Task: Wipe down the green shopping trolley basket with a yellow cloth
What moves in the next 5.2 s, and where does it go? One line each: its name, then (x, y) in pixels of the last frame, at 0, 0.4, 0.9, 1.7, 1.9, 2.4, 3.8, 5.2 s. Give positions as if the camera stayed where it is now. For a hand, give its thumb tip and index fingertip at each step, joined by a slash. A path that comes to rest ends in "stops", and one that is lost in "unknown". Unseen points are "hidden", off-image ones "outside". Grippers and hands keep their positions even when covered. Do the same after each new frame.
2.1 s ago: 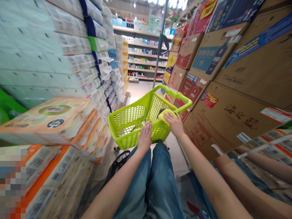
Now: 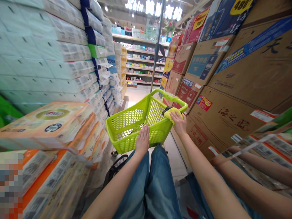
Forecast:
yellow cloth with dark edge: (172, 113) (154, 123) (164, 118) (161, 120) (154, 123) (174, 112) (164, 119) (163, 119)
right hand: (174, 121)/(168, 114) (156, 132)/(150, 125) (165, 127)/(160, 118) (163, 130)/(159, 119) (155, 136)/(150, 125) (176, 121)/(171, 112) (168, 127)/(161, 120) (167, 127)/(160, 120)

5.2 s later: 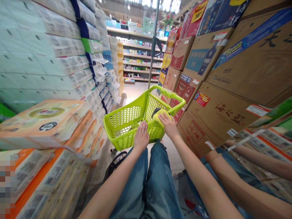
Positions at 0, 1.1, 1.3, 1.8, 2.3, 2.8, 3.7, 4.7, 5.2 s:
yellow cloth with dark edge: (161, 116) (167, 111) (152, 119) (173, 107) (152, 119) (170, 109) (152, 119) (173, 107) (157, 117)
right hand: (164, 123)/(158, 116) (167, 121)/(163, 112) (154, 128)/(149, 120) (175, 116)/(169, 109) (153, 128)/(148, 121) (171, 119)/(167, 111) (153, 127)/(147, 121) (175, 115)/(169, 107) (163, 123)/(155, 117)

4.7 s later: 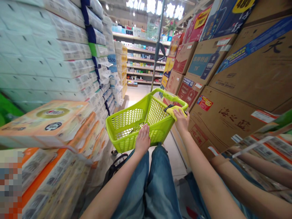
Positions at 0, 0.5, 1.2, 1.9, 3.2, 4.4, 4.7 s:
yellow cloth with dark edge: (175, 110) (159, 120) (166, 116) (175, 111) (170, 115) (157, 121) (169, 114)
right hand: (177, 118)/(172, 111) (165, 126)/(157, 120) (170, 123)/(163, 117) (177, 120)/(171, 112) (172, 123)/(166, 115) (162, 128)/(156, 122) (168, 124)/(164, 116)

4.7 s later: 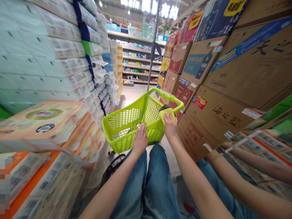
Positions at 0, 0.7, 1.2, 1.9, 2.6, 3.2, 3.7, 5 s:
yellow cloth with dark edge: (166, 113) (158, 118) (170, 111) (162, 117) (155, 119) (160, 116) (169, 112) (168, 112)
right hand: (165, 123)/(161, 115) (159, 127)/(155, 118) (169, 120)/(166, 112) (161, 124)/(157, 116) (156, 127)/(152, 119) (162, 125)/(157, 117) (171, 121)/(165, 112) (169, 118)/(164, 112)

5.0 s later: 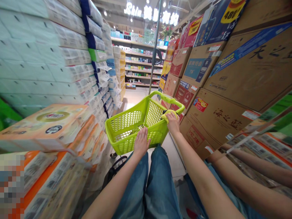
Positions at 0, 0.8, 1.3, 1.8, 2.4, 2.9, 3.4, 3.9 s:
yellow cloth with dark edge: (169, 115) (163, 120) (176, 113) (180, 106) (181, 106) (182, 108) (176, 112) (172, 114)
left hand: (150, 139)/(147, 128) (161, 132)/(157, 118) (168, 134)/(169, 121) (170, 130)/(166, 118) (159, 126)/(170, 119) (160, 125)/(169, 119) (166, 130)/(167, 118) (167, 130)/(167, 118)
right hand: (170, 121)/(165, 115) (165, 129)/(157, 122) (177, 122)/(174, 113) (181, 115)/(179, 107) (182, 115)/(180, 107) (182, 117)/(178, 109) (180, 120)/(175, 112) (176, 121)/(171, 114)

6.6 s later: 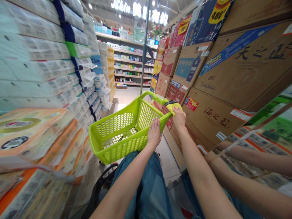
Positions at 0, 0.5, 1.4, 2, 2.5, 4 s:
yellow cloth with dark edge: (173, 108) (172, 109) (170, 110) (173, 107) (173, 108) (164, 113)
right hand: (174, 116)/(170, 108) (172, 117)/(169, 109) (172, 118)/(168, 111) (173, 116)/(170, 108) (173, 116)/(169, 109) (165, 122)/(161, 115)

